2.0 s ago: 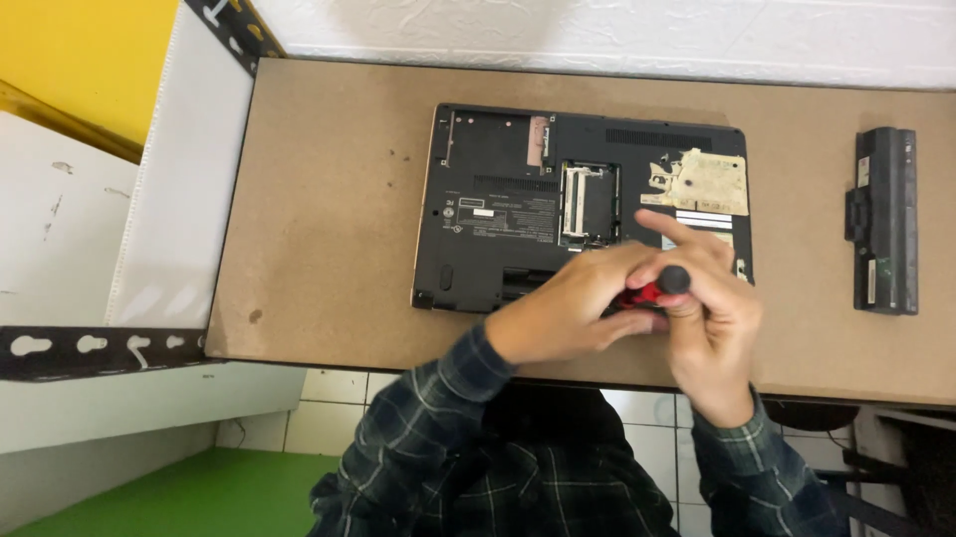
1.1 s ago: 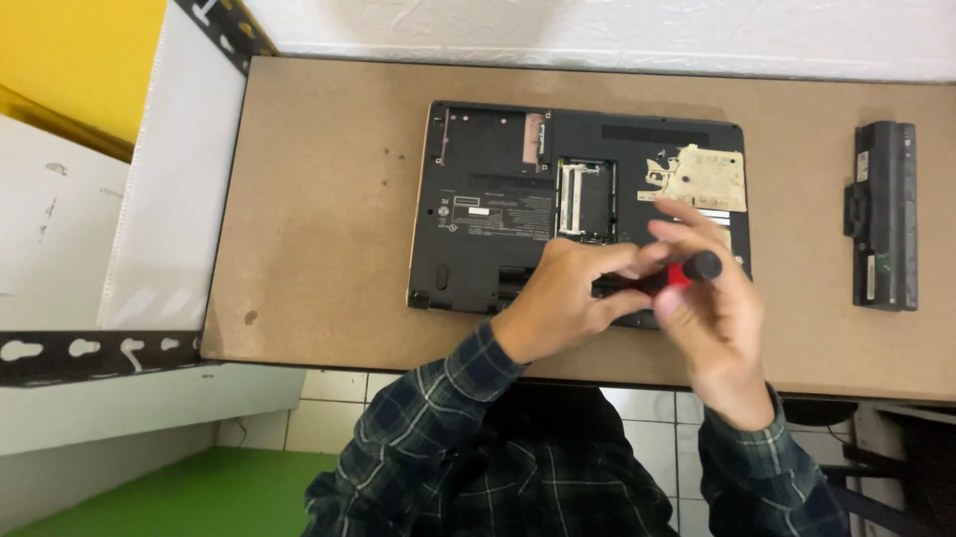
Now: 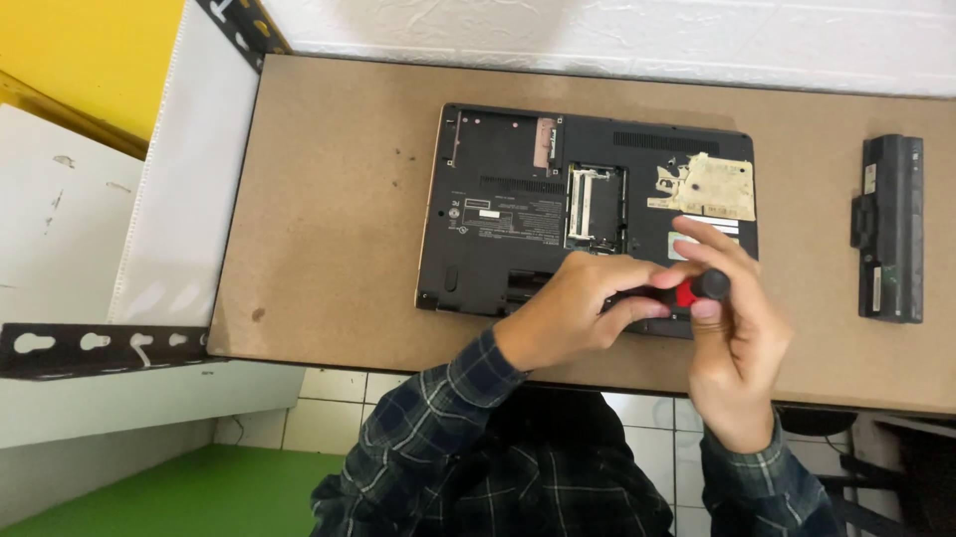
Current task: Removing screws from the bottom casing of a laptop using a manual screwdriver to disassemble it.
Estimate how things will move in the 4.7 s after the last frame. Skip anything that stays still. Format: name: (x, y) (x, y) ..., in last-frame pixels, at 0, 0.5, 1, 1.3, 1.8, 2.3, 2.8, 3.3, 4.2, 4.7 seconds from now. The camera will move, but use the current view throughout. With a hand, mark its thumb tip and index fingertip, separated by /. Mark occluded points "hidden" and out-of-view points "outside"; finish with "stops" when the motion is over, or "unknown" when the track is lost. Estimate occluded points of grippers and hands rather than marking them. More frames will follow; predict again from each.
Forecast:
red and black screwdriver: (675, 294) (670, 287) (672, 279) (663, 284) (667, 284) (667, 286) (657, 290) (661, 287) (656, 296) (639, 268)
left hand: (663, 306)/(678, 288) (664, 307)/(703, 259) (660, 303)/(688, 248) (683, 327)/(647, 283) (662, 316)/(647, 288) (673, 331)/(638, 293) (654, 328)/(678, 264) (654, 316)/(681, 255) (660, 340)/(651, 292) (661, 315)/(638, 294)
right hand: (704, 287)/(679, 249) (693, 275)/(690, 210) (702, 267)/(676, 222) (687, 268)/(676, 233) (694, 274)/(682, 235) (689, 276)/(693, 246) (683, 282)/(674, 239) (678, 284)/(669, 236) (693, 288)/(677, 248) (703, 308)/(724, 225)

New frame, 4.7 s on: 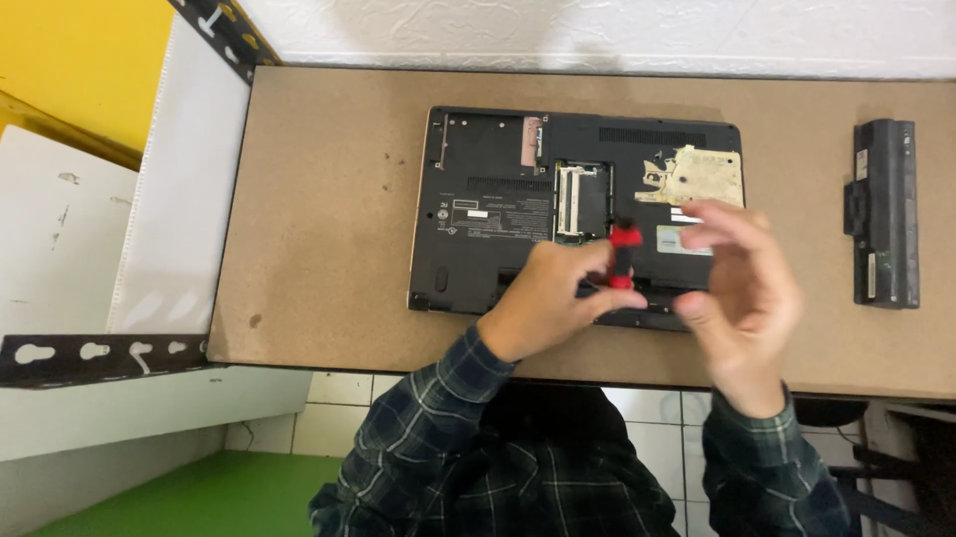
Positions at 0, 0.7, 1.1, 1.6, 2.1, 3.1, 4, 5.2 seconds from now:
red and black screwdriver: (621, 261) (541, 209) (487, 201) (507, 221) (515, 231) (533, 222) (286, 261) (622, 208)
tiny screw: hidden (612, 288) (616, 271) (608, 285) (607, 275) (607, 263) hidden hidden
left hand: (644, 307)/(622, 287) (602, 255)/(592, 232) (541, 229)/(548, 217) (580, 251)/(570, 231) (598, 265)/(585, 239) (535, 213)/(554, 219) (288, 269)/(320, 254) (674, 253)/(676, 243)
right hand: (679, 298)/(698, 215) (608, 286)/(599, 295) (616, 274)/(608, 283) (607, 285)/(599, 291) (611, 270)/(604, 280) (614, 255)/(598, 252) (357, 164)/(353, 160) (678, 283)/(674, 293)

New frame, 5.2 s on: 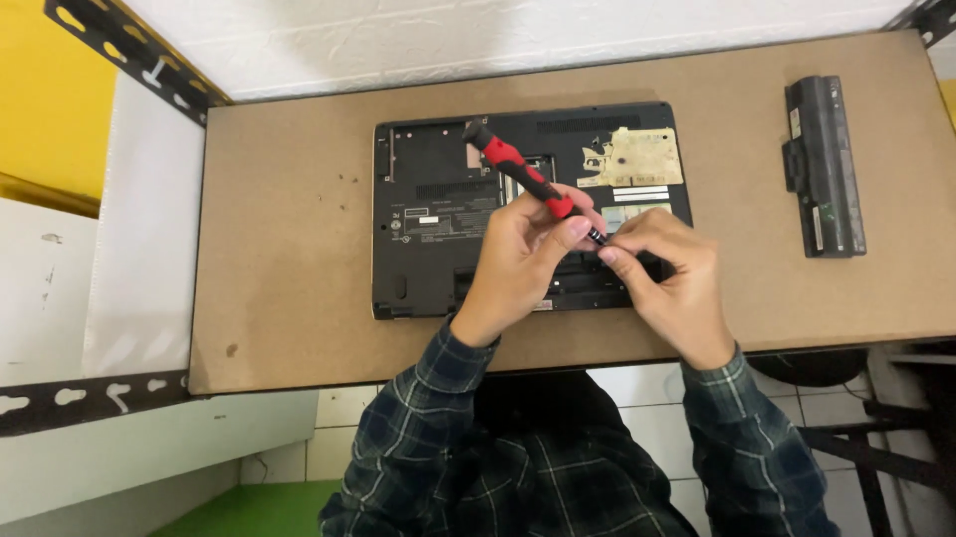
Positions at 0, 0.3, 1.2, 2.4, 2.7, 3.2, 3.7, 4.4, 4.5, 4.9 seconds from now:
red and black screwdriver: (535, 183) (533, 205) (601, 280) (641, 276) (625, 278) (619, 265) (592, 262) (558, 254) stops
left hand: (587, 219)/(592, 209) (585, 244)/(583, 232) (611, 306)/(607, 287) (635, 313)/(625, 286) (621, 302)/(612, 291) (622, 289)/(618, 275) (616, 287)/(609, 264) (609, 276)/(576, 280) stops
right hand: (603, 248)/(603, 258) (654, 256)/(648, 262) (675, 273)/(675, 283) (614, 276)/(604, 232) (597, 290)/(608, 225) (594, 278)/(592, 221) (611, 278)/(612, 200) (667, 274)/(663, 251) stops

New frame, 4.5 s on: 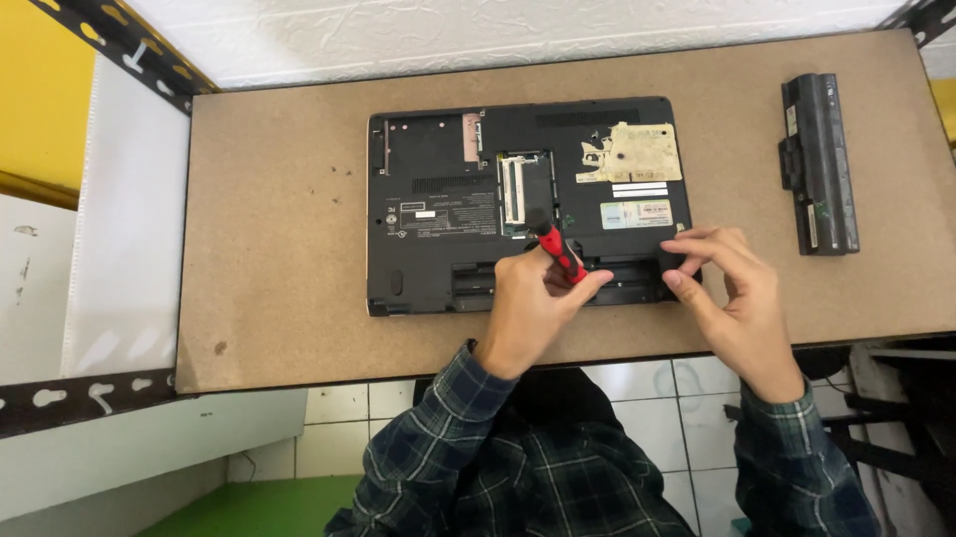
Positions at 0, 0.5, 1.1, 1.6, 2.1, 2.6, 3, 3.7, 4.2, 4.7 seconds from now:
red and black screwdriver: (560, 254) (565, 259) (607, 282) (628, 274) (635, 278) (612, 272) (622, 271) (619, 269) (612, 270) (629, 281)
left hand: (613, 276)/(580, 283) (611, 278)/(580, 286) (624, 293)/(598, 289) (634, 314)/(619, 274) (634, 300)/(628, 285) (627, 291)/(616, 282) (619, 286)/(628, 265) (627, 292)/(622, 276) (633, 288)/(607, 271) (635, 303)/(647, 285)
right hand: (666, 273)/(662, 251) (664, 273)/(660, 248) (659, 276)/(654, 252) (625, 271)/(618, 263) (630, 274)/(645, 234) (616, 265)/(621, 222) (636, 258)/(603, 234) (620, 258)/(604, 242) (608, 263)/(623, 242) (648, 276)/(618, 261)

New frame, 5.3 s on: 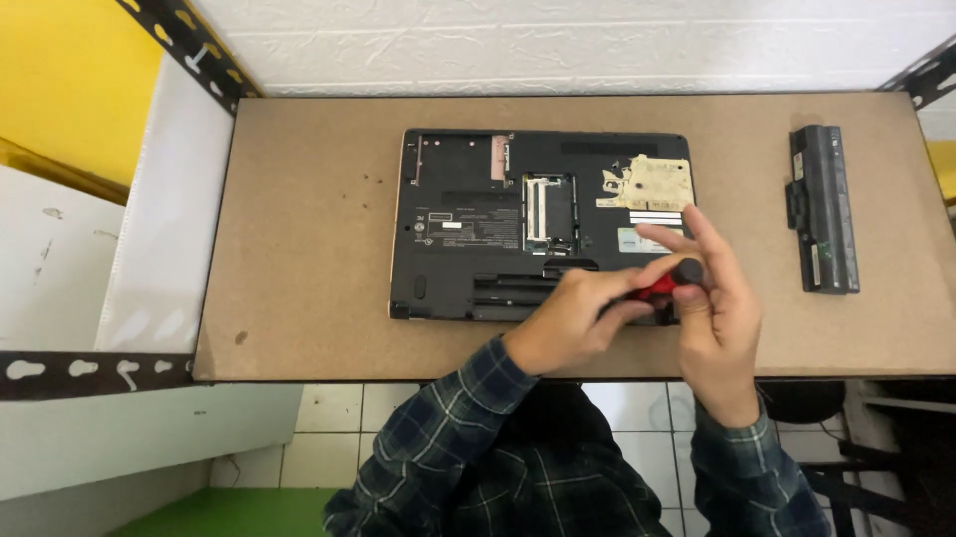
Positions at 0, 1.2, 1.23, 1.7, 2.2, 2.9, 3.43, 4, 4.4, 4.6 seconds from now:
red and black screwdriver: (653, 289) (644, 282) (643, 285) (641, 291) (648, 287) (637, 282) (641, 288) (640, 289) (607, 275) (603, 271)
left hand: (658, 308)/(670, 289) (665, 333)/(669, 259) (658, 325)/(666, 266) (648, 317)/(670, 285) (653, 308)/(657, 289) (657, 315)/(634, 284) (662, 342)/(646, 286) (644, 318)/(645, 297) (646, 311)/(604, 289) (644, 308)/(602, 286)
right hand: (687, 276)/(685, 207) (663, 269)/(639, 266) (663, 271)/(637, 266) (663, 275)/(656, 221) (668, 273)/(651, 235) (631, 279)/(631, 242) (667, 275)/(661, 227) (649, 282)/(648, 230) (607, 325)/(623, 325) (606, 320)/(613, 324)

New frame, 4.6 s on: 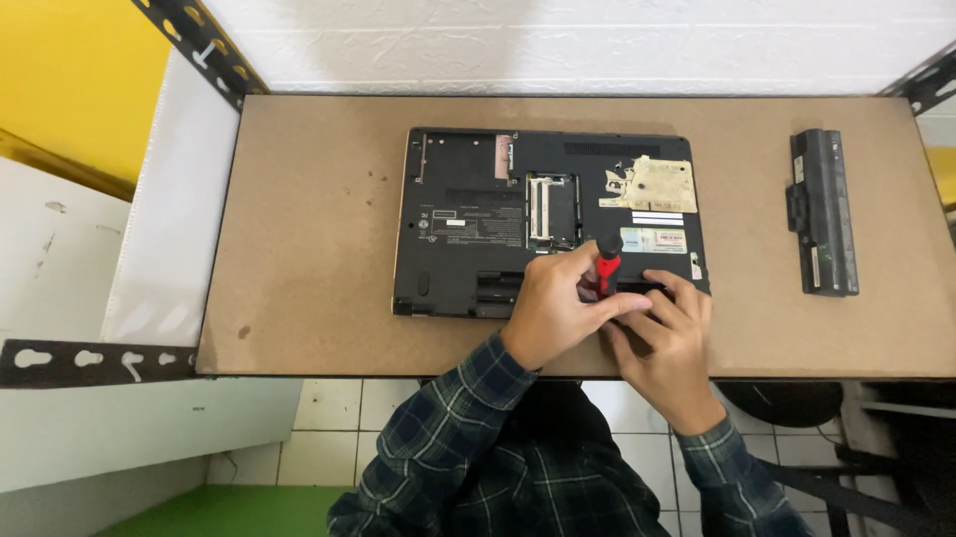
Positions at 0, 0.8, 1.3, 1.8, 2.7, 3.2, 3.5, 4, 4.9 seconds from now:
red and black screwdriver: (606, 268) (594, 265) (520, 234) (525, 243) (399, 183) (342, 170) (332, 172) (391, 171) (431, 217)
tiny screw: hidden hidden (657, 286) (577, 258) hidden hidden hidden hidden hidden
left hand: (646, 306)/(606, 284) (639, 294)/(597, 282) (529, 209)/(532, 218) (575, 257)/(569, 241) (444, 195)/(446, 200) (353, 203)/(349, 197) (340, 198)/(343, 190) (399, 177)/(431, 184) (488, 250)/(485, 226)
right hand: (607, 318)/(615, 323) (614, 312)/(621, 320) (660, 286)/(655, 295) (577, 253)/(576, 264) (479, 242)/(482, 238) (585, 286)/(586, 283) (580, 284)/(580, 284) (490, 315)/(484, 288) (523, 265)/(525, 281)

